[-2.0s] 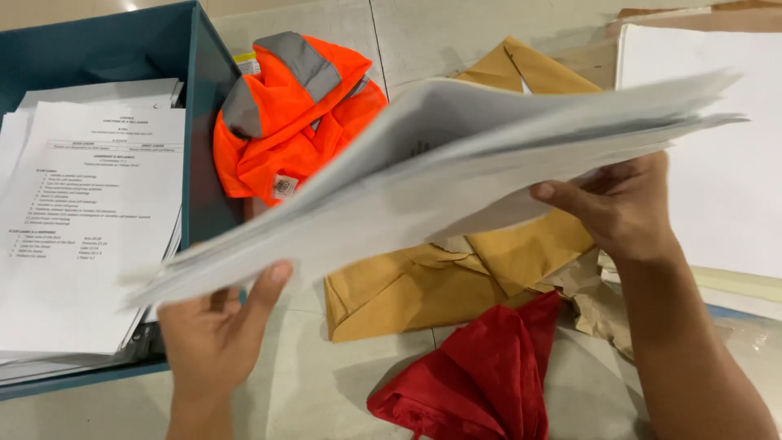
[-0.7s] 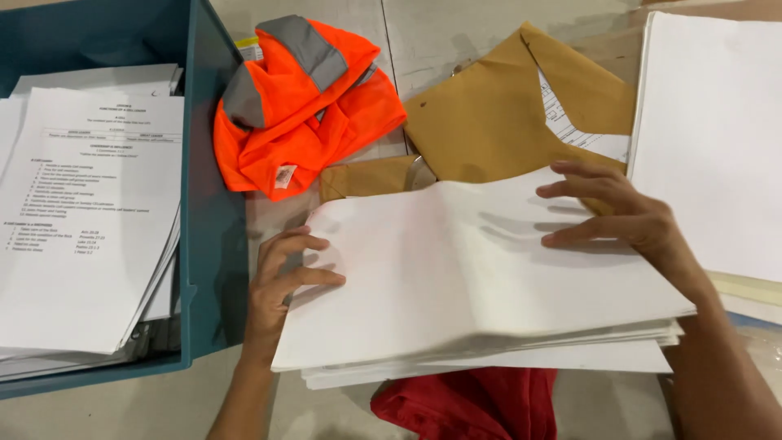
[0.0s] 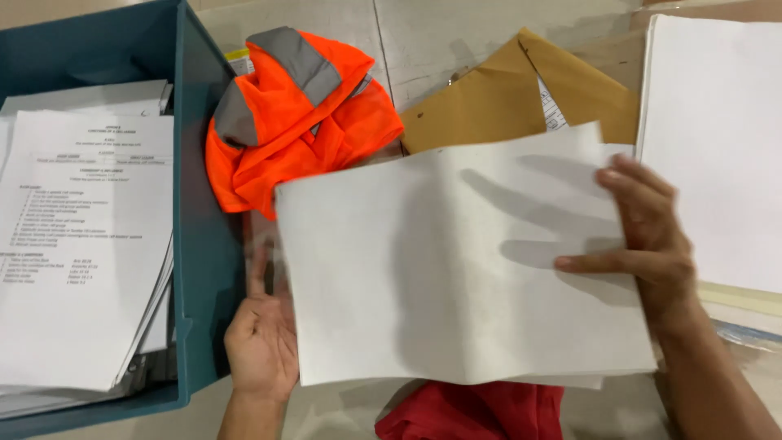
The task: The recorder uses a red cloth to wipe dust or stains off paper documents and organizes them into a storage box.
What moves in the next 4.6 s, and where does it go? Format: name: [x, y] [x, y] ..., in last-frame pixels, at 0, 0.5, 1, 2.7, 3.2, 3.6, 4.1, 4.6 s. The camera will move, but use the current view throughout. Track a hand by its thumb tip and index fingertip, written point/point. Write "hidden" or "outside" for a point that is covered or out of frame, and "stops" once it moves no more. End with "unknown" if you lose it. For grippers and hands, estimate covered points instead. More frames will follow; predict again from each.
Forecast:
stack of white papers: [458, 263] [423, 269] [425, 269] [421, 272] [424, 277] [426, 278] [427, 274] [433, 280]
red cloth: [477, 413] [477, 413] [477, 413] hidden [486, 237] [482, 333] [441, 317] [323, 220]
left hand: [283, 296]/[266, 240] [325, 293]/[330, 277] [328, 296]/[323, 274] [330, 276]/[303, 239] [331, 278]/[303, 242] [340, 283]/[298, 238] [346, 288]/[299, 236] [348, 289]/[305, 244]
right hand: [564, 258]/[568, 268] [594, 244]/[581, 252] [412, 347]/[419, 265] unknown

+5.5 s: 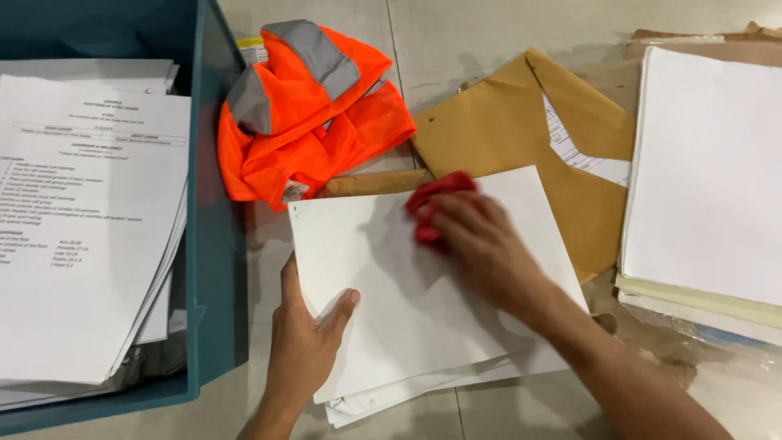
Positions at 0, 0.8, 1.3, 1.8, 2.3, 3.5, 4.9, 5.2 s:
red cloth: [436, 210] [518, 293] [505, 272] [439, 209] [422, 226] [362, 390] [338, 348] [360, 298]
left hand: [356, 293]/[311, 244] [358, 288]/[308, 241] [358, 290]/[308, 241] [359, 293]/[308, 242] [357, 293]/[308, 242] [313, 277]/[319, 253] [301, 276]/[326, 258] [308, 276]/[332, 265]
right hand: [449, 249]/[436, 214] [543, 333]/[509, 308] [533, 311]/[499, 289] [461, 243]/[429, 219] [446, 276]/[413, 239] [406, 435]/[358, 420] [369, 376]/[329, 357] [395, 344]/[359, 319]

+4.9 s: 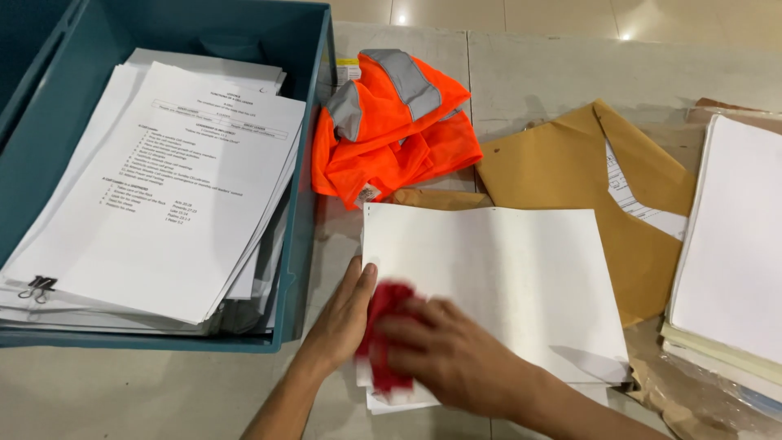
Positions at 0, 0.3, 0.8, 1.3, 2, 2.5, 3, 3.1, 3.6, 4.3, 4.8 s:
red cloth: [389, 336] [413, 294] [422, 263] [501, 310] [400, 241] [398, 307] [427, 301] [455, 257] [507, 285] [546, 263] [473, 378]
left hand: [365, 264]/[381, 256] [370, 266]/[387, 262] [372, 268]/[390, 267] [372, 268]/[390, 270] [365, 269]/[386, 276] [361, 270]/[384, 260] [377, 270]/[382, 278] [379, 271]/[386, 271] [380, 271]/[385, 278] [397, 287]/[384, 276] [402, 292]/[385, 278]
right hand: [413, 368]/[381, 342] [440, 342]/[411, 313] [434, 317]/[416, 290] [531, 357]/[492, 351] [408, 287]/[390, 251] [426, 330]/[396, 305] [446, 343]/[418, 317] [451, 318]/[437, 286] [507, 339]/[486, 298] [529, 315]/[524, 263] [481, 429]/[457, 393]

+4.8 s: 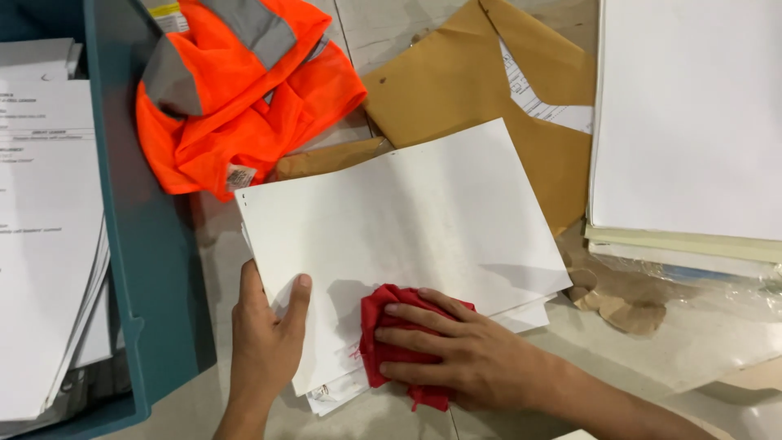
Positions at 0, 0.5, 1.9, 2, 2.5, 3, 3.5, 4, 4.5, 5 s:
stack of white papers: [403, 257] [403, 262] [402, 336] [392, 331] [387, 323] [384, 330] [508, 377] [529, 392] [518, 394] [394, 348]
red cloth: [406, 342] [530, 267] [590, 397] [568, 384] [530, 348] [539, 349] hidden hidden hidden [577, 364]
left hand: [308, 274]/[290, 262] [306, 283]/[290, 263] [296, 389]/[288, 369] [289, 390]/[282, 366] [258, 353]/[238, 331] [293, 342]/[272, 341] outside outside outside/[304, 422] [295, 328]/[288, 333]
right hand: [424, 389]/[387, 366] [554, 305]/[518, 286] [569, 362]/[542, 293] [528, 361]/[502, 301] [511, 319]/[509, 264] [512, 320]/[532, 248] [673, 315]/[644, 282] [653, 379]/[625, 326] [612, 355]/[601, 295] [534, 317]/[546, 251]

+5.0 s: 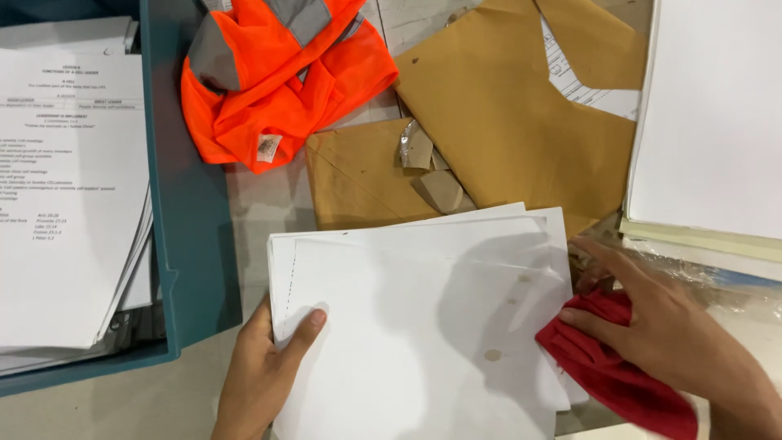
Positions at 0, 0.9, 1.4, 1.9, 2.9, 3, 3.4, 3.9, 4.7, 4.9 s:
stack of white papers: [418, 328] [428, 333] [429, 338] [441, 345] [445, 352] [443, 351] [451, 355] [448, 360] [450, 345] [447, 308]
red cloth: [607, 361] [554, 376] [536, 322] [560, 315] [565, 326] [563, 322] [552, 331] [550, 338] [582, 299] [604, 274]
left hand: [324, 300]/[318, 305] [319, 348]/[305, 333] [315, 356]/[279, 310] [381, 298]/[374, 248] [347, 315]/[336, 287] [355, 317]/[341, 284] [365, 322]/[348, 290] [359, 315]/[347, 290] [344, 315]/[333, 262] [336, 298]/[329, 267]
right hand: [564, 309]/[583, 243] [539, 366]/[484, 331] [497, 291]/[478, 232] [522, 288]/[484, 229] [546, 311]/[508, 280] [542, 306]/[504, 271] [534, 305]/[487, 261] [521, 319]/[492, 281] [559, 284]/[560, 256] [576, 254]/[586, 220]

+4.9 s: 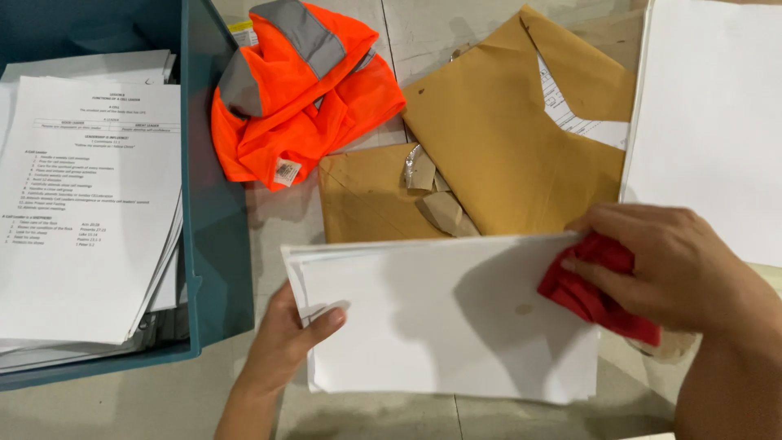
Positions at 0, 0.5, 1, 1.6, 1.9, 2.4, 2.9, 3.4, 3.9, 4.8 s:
stack of white papers: [446, 318] [443, 298] [437, 302] [438, 300] [443, 301] [446, 302] [448, 298] [448, 300] [420, 296] [407, 294]
red cloth: [593, 287] [506, 270] [520, 235] [321, 241] [406, 230] [529, 230] [348, 245] [422, 235] [502, 246] [546, 370]
left hand: [341, 307]/[335, 279] [357, 284]/[354, 285] [344, 276]/[333, 262] [345, 281]/[326, 270] [347, 276]/[335, 274] [346, 276]/[337, 274] [348, 280]/[333, 277] [348, 279]/[337, 278] [326, 270]/[322, 261] [317, 269]/[311, 262]
right hand: [566, 269]/[575, 238] [494, 290]/[493, 247] [518, 267]/[500, 214] [335, 273]/[298, 227] [423, 250]/[392, 214] [535, 257]/[515, 206] [362, 269]/[338, 220] [434, 264]/[405, 222] [507, 278]/[482, 235] [573, 394]/[519, 374]

